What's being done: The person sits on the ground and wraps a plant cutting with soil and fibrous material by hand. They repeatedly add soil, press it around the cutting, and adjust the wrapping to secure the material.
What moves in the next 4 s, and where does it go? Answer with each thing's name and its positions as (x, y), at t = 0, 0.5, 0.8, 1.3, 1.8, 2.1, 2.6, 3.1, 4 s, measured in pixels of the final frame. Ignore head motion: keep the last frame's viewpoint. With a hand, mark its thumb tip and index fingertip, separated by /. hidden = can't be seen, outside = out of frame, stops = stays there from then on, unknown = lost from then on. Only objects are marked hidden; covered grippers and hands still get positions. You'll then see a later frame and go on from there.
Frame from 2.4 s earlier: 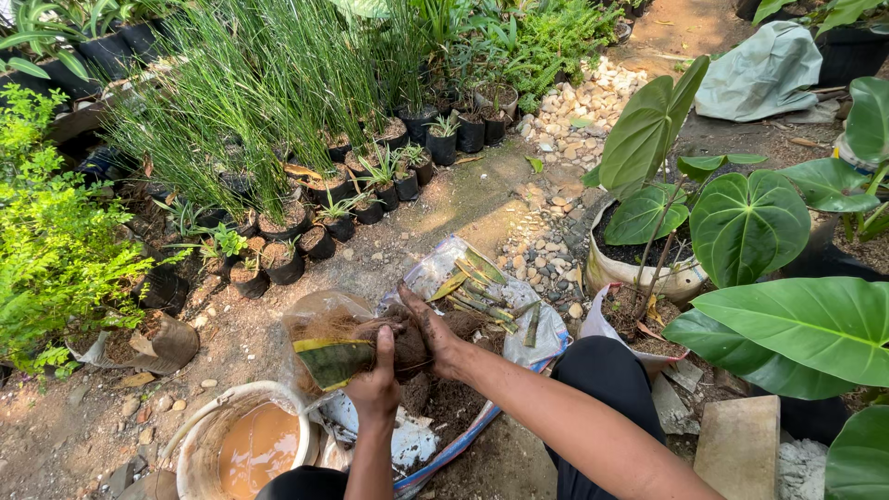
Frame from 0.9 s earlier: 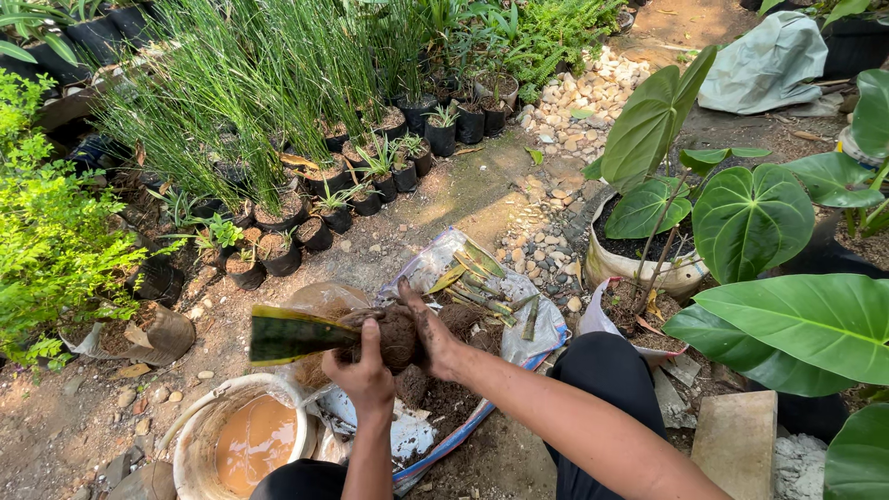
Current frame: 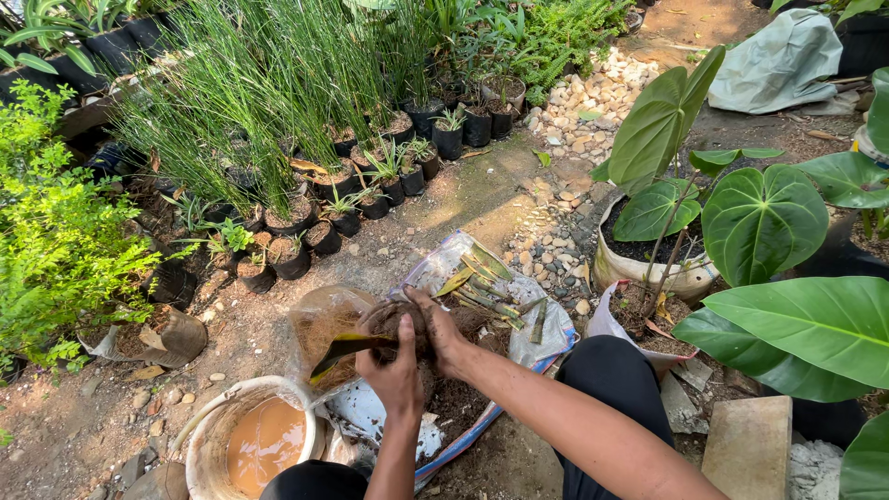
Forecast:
snake plant cutting with soil ball: (389, 331) (386, 339) (393, 341) (394, 343) (393, 339) (390, 338) (406, 348) (404, 345) (388, 339)
left hand: (406, 322)/(394, 316) (397, 327)/(389, 326) (380, 332)/(380, 319) (368, 329)/(378, 324) (364, 324)/(376, 319) (356, 325)/(359, 325) (398, 331)/(395, 326) (386, 328)/(392, 318) (371, 339)/(359, 322)
right hand: (411, 293)/(398, 312) (407, 295)/(390, 327) (425, 286)/(387, 316) (411, 296)/(390, 314) (410, 302)/(395, 302) (410, 291)/(393, 301) (406, 285)/(383, 328) (407, 290)/(388, 313) (426, 284)/(394, 311)

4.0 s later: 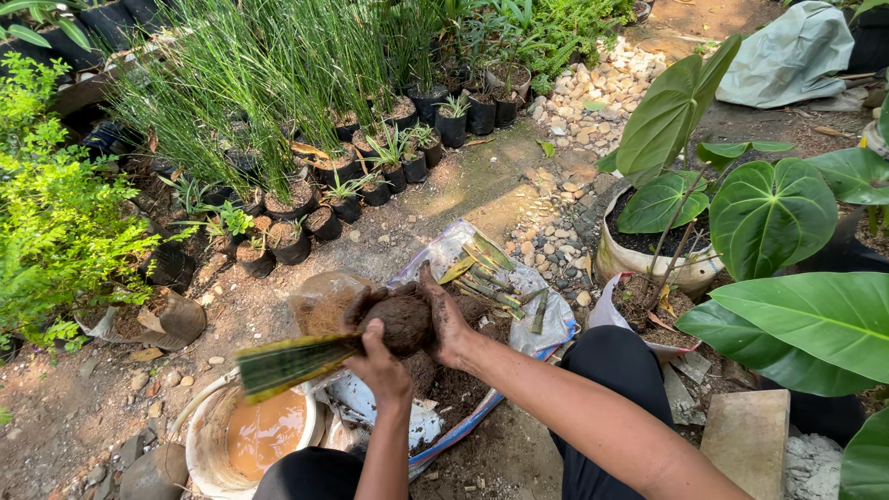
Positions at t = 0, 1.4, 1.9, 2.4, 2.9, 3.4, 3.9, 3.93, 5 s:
snake plant cutting with soil ball: (394, 324) (387, 317) (400, 320) (404, 322) (404, 321) (400, 326) (397, 324) (399, 325) (417, 335)
left hand: (378, 324)/(365, 307) (393, 315)/(365, 316) (395, 321)/(376, 310) (393, 319)/(382, 307) (393, 312)/(355, 323) (382, 315)/(376, 310) (413, 320)/(388, 309) (414, 319)/(391, 310) (437, 313)/(417, 302)
right hand: (433, 270)/(400, 297) (437, 267)/(405, 281) (425, 277)/(393, 300) (423, 277)/(401, 289) (428, 276)/(423, 282) (420, 280)/(390, 304) stops

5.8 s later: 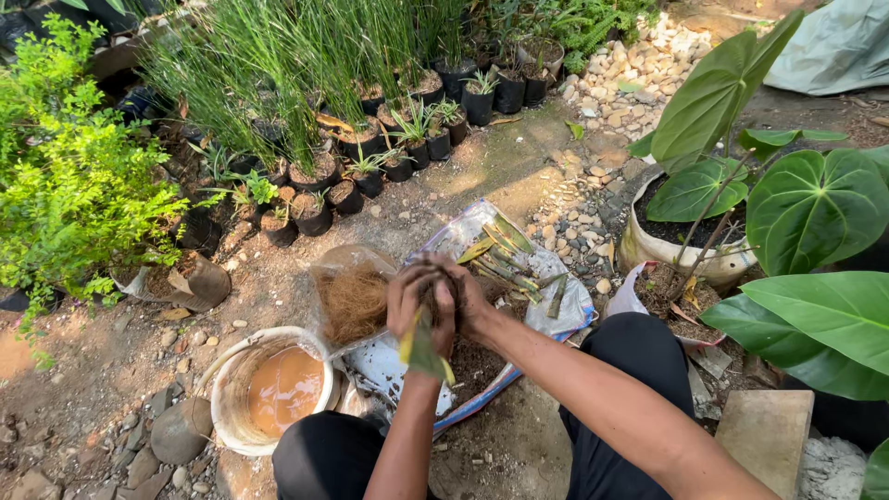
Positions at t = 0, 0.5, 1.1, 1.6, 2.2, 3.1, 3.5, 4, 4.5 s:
snake plant cutting with soil ball: (428, 308) (431, 290) (444, 282) (447, 269) (414, 301) (444, 273) (411, 272) (388, 296) (388, 293)
left hand: (445, 276)/(434, 268) (445, 282)/(426, 259) (414, 278)/(414, 257) (368, 269)/(366, 266) (428, 288)/(424, 279) (441, 292)/(416, 269) (407, 283)/(372, 275) (369, 297)/(364, 285) (359, 284)/(379, 275)
right hand: (438, 255)/(418, 267) (442, 252)/(423, 261) (462, 242)/(429, 253) (471, 237)/(438, 249) (437, 264)/(415, 279) (465, 231)/(437, 255) (473, 244)/(432, 248) (469, 252)/(458, 260) (486, 339)/(494, 329)

